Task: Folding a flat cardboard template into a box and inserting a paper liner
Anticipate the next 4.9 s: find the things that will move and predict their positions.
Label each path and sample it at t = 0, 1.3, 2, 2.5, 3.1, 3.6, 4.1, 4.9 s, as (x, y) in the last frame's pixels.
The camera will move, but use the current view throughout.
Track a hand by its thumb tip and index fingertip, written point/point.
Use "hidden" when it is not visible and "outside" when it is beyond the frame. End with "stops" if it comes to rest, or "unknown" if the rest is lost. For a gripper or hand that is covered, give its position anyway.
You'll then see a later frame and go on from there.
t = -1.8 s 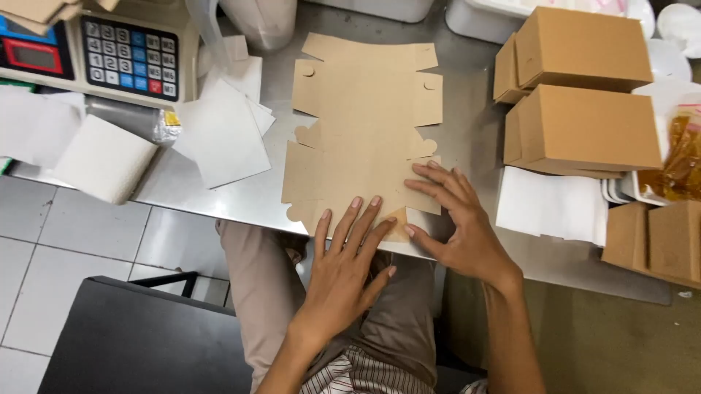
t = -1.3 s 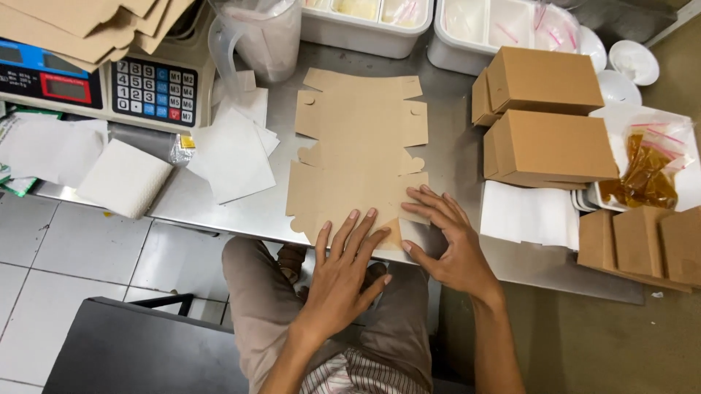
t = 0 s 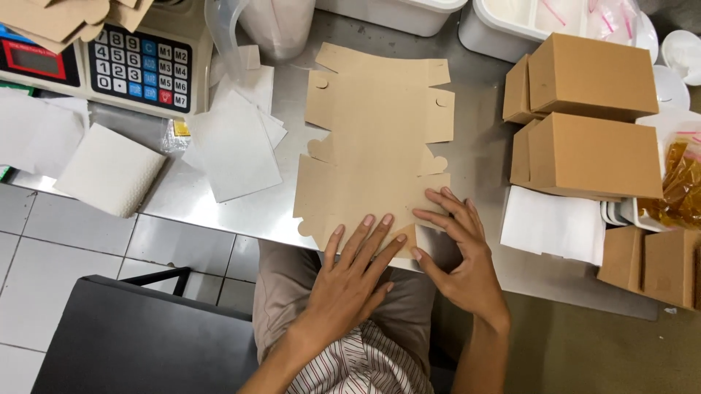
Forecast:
brown die-cut cardboard box template: (375, 153) (380, 159) (392, 158) (389, 158) stops
left hand: (392, 279)/(404, 235) (330, 265)/(304, 233) (369, 271)/(363, 248) (355, 255)/(357, 250) (350, 224)/(355, 183) (348, 249)/(355, 186) (352, 240)/(357, 187) (348, 234)/(357, 187)
right hand: (414, 248)/(412, 214) (418, 223)/(421, 205) (382, 232)/(423, 189) (369, 238)/(424, 187) stops

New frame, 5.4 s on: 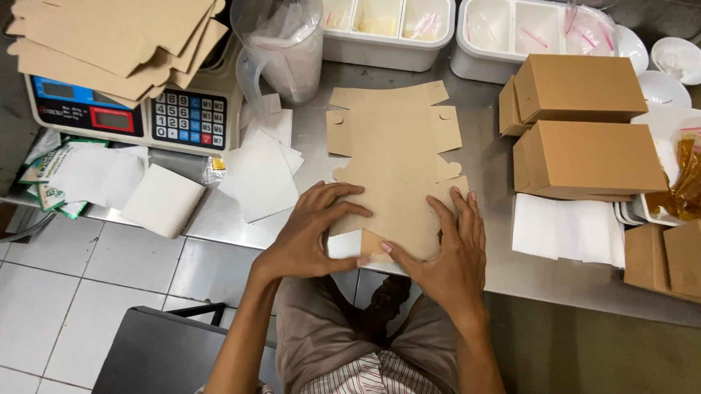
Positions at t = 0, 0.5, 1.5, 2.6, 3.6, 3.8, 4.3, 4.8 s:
left hand: (365, 268)/(370, 217) (364, 243)/(368, 215) (360, 274)/(361, 238) (422, 240)/(433, 215) (447, 258)/(429, 213) (446, 258)/(432, 218) (447, 259)/(438, 221) (449, 258)/(441, 224)
right hand: (381, 248)/(429, 198) (383, 249)/(429, 201) (457, 245)/(460, 236) (456, 215)/(457, 209) (445, 222)/(447, 191) (442, 221)/(448, 188) (444, 202)/(451, 178) (444, 205)/(456, 176)

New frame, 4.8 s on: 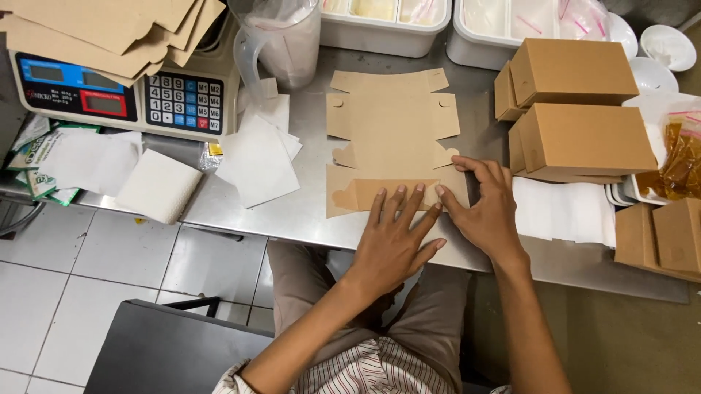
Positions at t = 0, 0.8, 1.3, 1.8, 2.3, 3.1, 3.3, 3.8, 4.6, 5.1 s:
left hand: (446, 241)/(438, 208) (442, 240)/(430, 207) (442, 240)/(430, 207) (439, 239)/(429, 208) (437, 242)/(430, 208) (357, 217)/(336, 183) (348, 215)/(331, 186) (344, 217)/(336, 194) (341, 211)/(343, 191) (358, 213)/(364, 188)
right hand: (440, 190)/(452, 161) (437, 198)/(457, 154) (438, 186)/(454, 154) (436, 209)/(453, 173) (435, 200)/(453, 165) (440, 192)/(431, 171) (421, 201)/(404, 192) (373, 225)/(373, 199) (376, 228)/(374, 197) (377, 228)/(376, 192)

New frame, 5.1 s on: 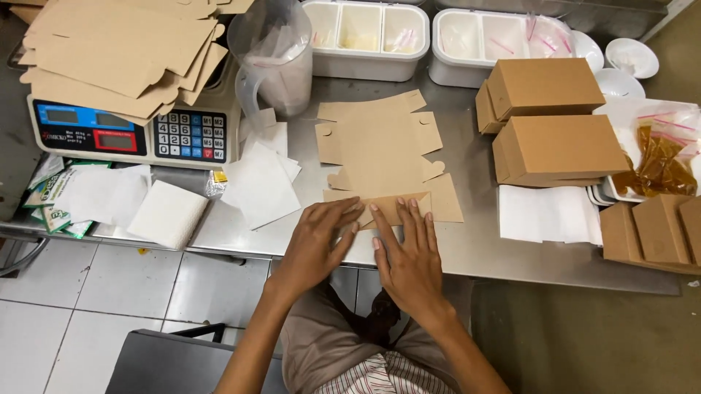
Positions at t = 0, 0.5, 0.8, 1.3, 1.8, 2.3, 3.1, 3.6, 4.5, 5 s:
left hand: (357, 227)/(362, 204) (352, 210)/(354, 190) (355, 225)/(357, 194) (355, 221)/(354, 190) (351, 204)/(349, 188) (361, 225)/(356, 191) (353, 216)/(353, 189) (354, 224)/(354, 189) (354, 252)/(373, 254) (428, 259)/(456, 228)
right hand: (376, 241)/(373, 207) (378, 240)/(369, 213) (379, 240)/(369, 211) (379, 240)/(370, 211) (378, 239)/(368, 210) (378, 238)/(368, 208) (378, 239)/(369, 212) (378, 239)/(369, 212) (460, 233)/(443, 232) (458, 244)/(469, 210)

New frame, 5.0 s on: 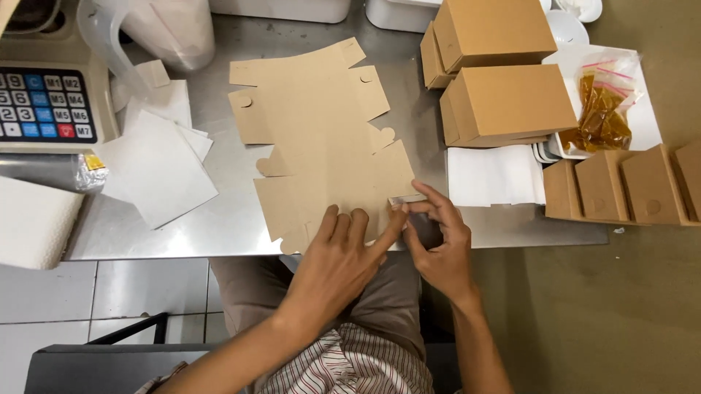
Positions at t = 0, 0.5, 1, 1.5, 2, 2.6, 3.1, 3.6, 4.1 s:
brown die-cut cardboard box template: (323, 151) (324, 151) (322, 150) (334, 171) (329, 171) (324, 171) (320, 165) stops
left hand: (373, 242)/(402, 206) (387, 262)/(378, 211) (316, 260)/(324, 239) (375, 303)/(374, 246) (356, 237)/(364, 236) (354, 227)/(364, 217) (350, 223)/(357, 217) stops
right hand: (405, 222)/(415, 184) (394, 208)/(399, 175) (404, 213)/(413, 192) (388, 258)/(393, 255) (404, 245)/(405, 243) (387, 238)/(397, 241) (382, 238)/(389, 234) (377, 240)/(386, 236) (373, 237)/(384, 235)

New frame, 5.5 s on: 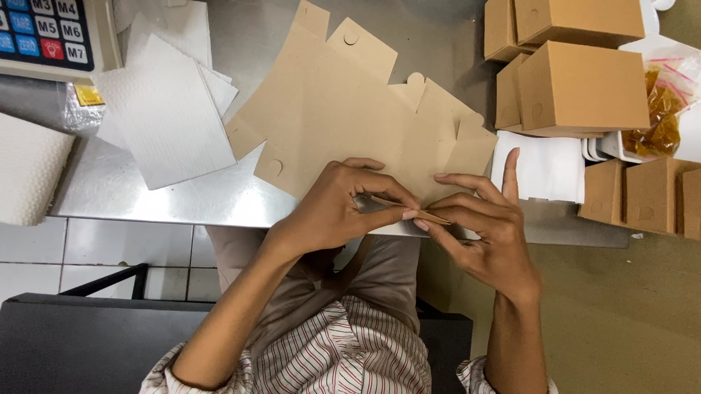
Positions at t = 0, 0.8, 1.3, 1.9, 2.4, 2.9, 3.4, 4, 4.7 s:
brown die-cut cardboard box template: (367, 131) (435, 172) (391, 116) (356, 112) (390, 150) (394, 145) (386, 130) (384, 127) (398, 135)
left hand: (413, 215)/(419, 211) (339, 229)/(342, 241) (250, 138)/(280, 137) (335, 210)/(343, 201) (322, 242)/(317, 236) (328, 224)/(298, 219) (338, 214)/(322, 186) (348, 211)/(317, 195) (341, 220)/(320, 193)
right hand: (415, 224)/(419, 219) (471, 231)/(514, 170) (412, 224)/(421, 189) (379, 208)/(366, 192) (361, 206)/(356, 202) (349, 211)/(345, 221) (338, 193)/(336, 199) (337, 198)/(330, 207) (337, 205)/(330, 212)

